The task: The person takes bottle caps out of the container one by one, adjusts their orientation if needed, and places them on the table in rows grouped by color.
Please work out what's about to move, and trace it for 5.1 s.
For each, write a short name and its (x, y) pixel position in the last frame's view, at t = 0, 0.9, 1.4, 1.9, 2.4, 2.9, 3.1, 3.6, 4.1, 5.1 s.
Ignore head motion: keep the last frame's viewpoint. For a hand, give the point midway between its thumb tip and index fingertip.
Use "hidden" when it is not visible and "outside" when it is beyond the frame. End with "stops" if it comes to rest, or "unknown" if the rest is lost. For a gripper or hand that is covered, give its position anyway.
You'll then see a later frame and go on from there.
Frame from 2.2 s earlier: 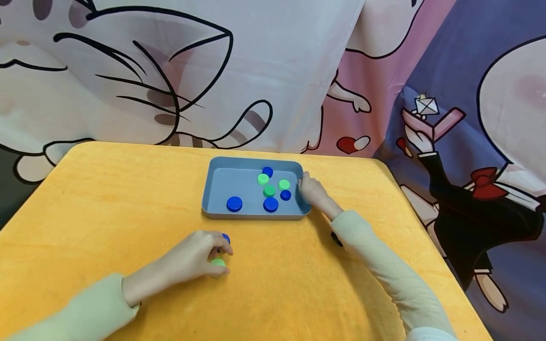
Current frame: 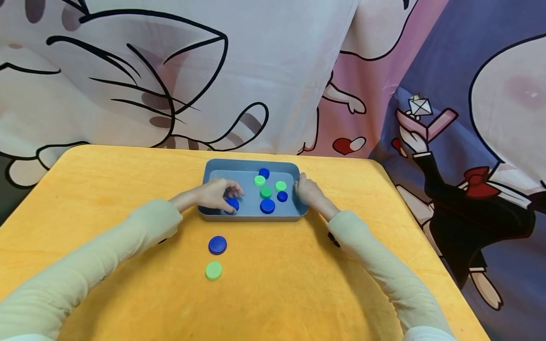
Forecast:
large blue bottle cap: (231, 205) (232, 205) (232, 205) (233, 205) (235, 203) (239, 205) (240, 208) (242, 216) (245, 230) (242, 246)
left hand: (238, 204) (235, 209) (234, 210) (235, 207) (238, 207) (243, 209) (244, 211) (248, 221) (249, 236) (247, 253)

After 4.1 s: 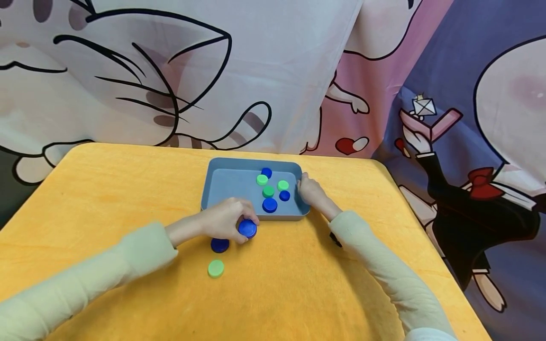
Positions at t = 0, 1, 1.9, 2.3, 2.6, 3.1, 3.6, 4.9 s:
large blue bottle cap: (247, 228) (244, 245) stops
left hand: (252, 234) (249, 252) (249, 252) (249, 252) (249, 252) (252, 250) (258, 234) (272, 190)

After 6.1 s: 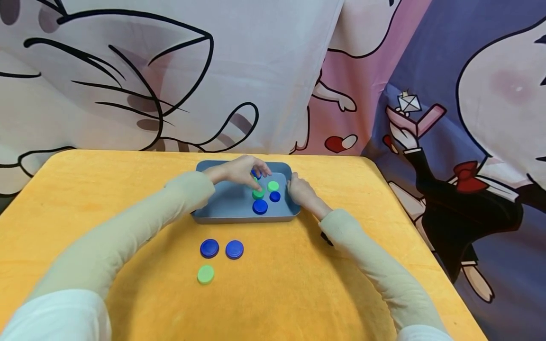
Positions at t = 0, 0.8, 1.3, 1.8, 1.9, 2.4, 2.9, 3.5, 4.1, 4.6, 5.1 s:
darker green bottle cap: (258, 194) (258, 194) (261, 193) (261, 193) (261, 192) (261, 189) (262, 187) (262, 185) (258, 189) (252, 209) (241, 245)
left hand: (264, 183) (265, 193) (265, 196) (264, 196) (264, 195) (265, 191) (265, 189) (265, 189) (263, 191) (258, 213) (246, 250)

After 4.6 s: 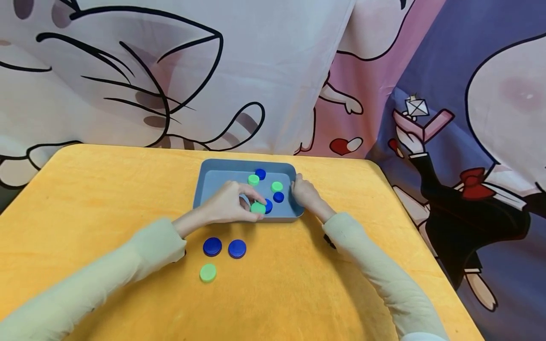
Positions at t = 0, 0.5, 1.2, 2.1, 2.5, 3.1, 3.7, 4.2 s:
darker green bottle cap: (258, 208) (245, 244) (233, 269) stops
left hand: (263, 213) (250, 249) (238, 274) (239, 279) (239, 275) (249, 248) (263, 216) (269, 202)

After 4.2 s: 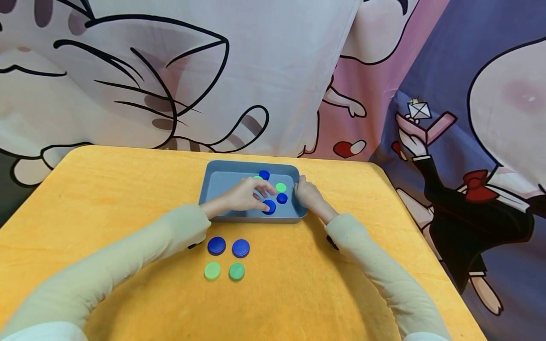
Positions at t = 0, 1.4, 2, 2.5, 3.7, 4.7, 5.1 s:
large blue bottle cap: (269, 207) (268, 206) (269, 208) (269, 207) (267, 203) (265, 230) (265, 242)
left hand: (272, 202) (274, 207) (272, 210) (272, 210) (271, 207) (271, 236) (270, 248)

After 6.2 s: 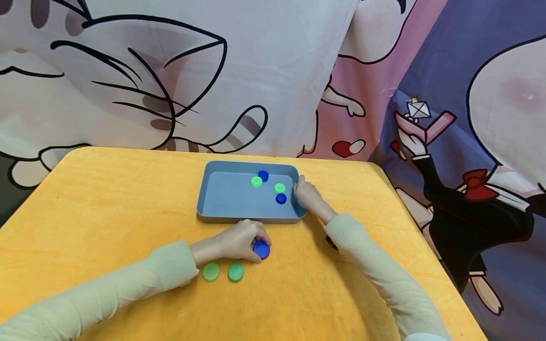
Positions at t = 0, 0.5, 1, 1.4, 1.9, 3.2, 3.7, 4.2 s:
left hand: (266, 256) (266, 256) (270, 253) (272, 234) (273, 206) (267, 171) (262, 174) (259, 182)

